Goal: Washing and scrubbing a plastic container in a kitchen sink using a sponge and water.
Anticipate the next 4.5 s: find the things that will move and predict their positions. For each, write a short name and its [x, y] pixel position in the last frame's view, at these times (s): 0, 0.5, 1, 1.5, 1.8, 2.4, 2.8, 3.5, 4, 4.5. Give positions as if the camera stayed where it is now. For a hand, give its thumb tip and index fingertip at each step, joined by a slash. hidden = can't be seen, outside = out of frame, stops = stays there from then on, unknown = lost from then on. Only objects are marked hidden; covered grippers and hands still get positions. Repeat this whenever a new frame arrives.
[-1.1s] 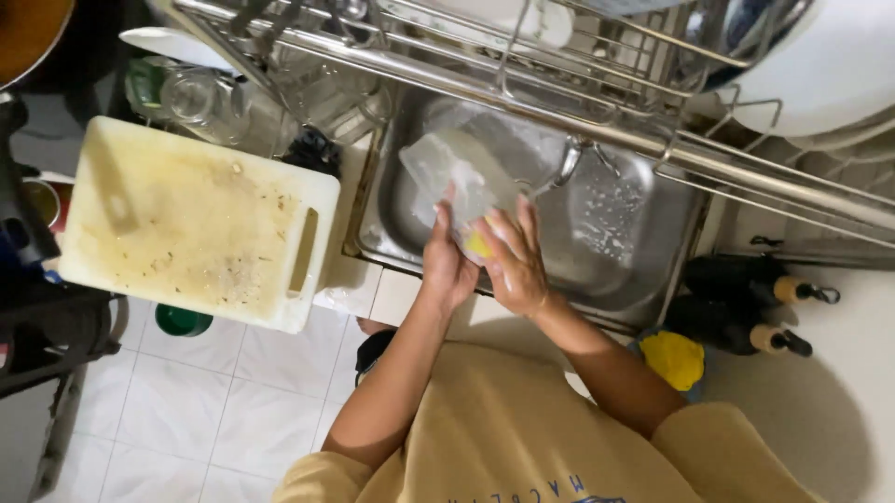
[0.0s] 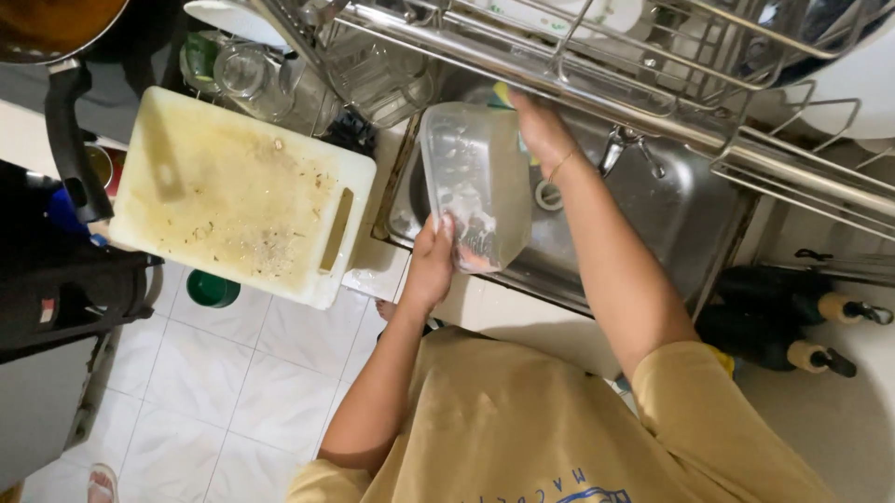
clear plastic container: [475, 184] [485, 157] [496, 192] [520, 173] [540, 177] [543, 165] [518, 169] [542, 172] [545, 172] [518, 172]
yellow sponge: [509, 106] [488, 150] [526, 132] [687, 199] [740, 211] [725, 211] [675, 236] [751, 223] [769, 220] [769, 220]
left hand: [447, 218]/[462, 211] [478, 191]/[494, 175] [486, 202]/[493, 189] [510, 187]/[521, 175] [547, 198]/[546, 178] [538, 179]/[551, 176] [511, 182]/[525, 182] [535, 182]/[549, 181] [540, 182]/[554, 182] [511, 184]/[526, 179]
right hand: [504, 86]/[491, 101] [491, 180]/[478, 135] [525, 132]/[519, 130] [686, 212]/[703, 200] [731, 218]/[752, 208] [580, 168]/[580, 187] [613, 222]/[622, 189] [686, 202]/[691, 201] [665, 205]/[677, 211] [570, 191]/[573, 190]

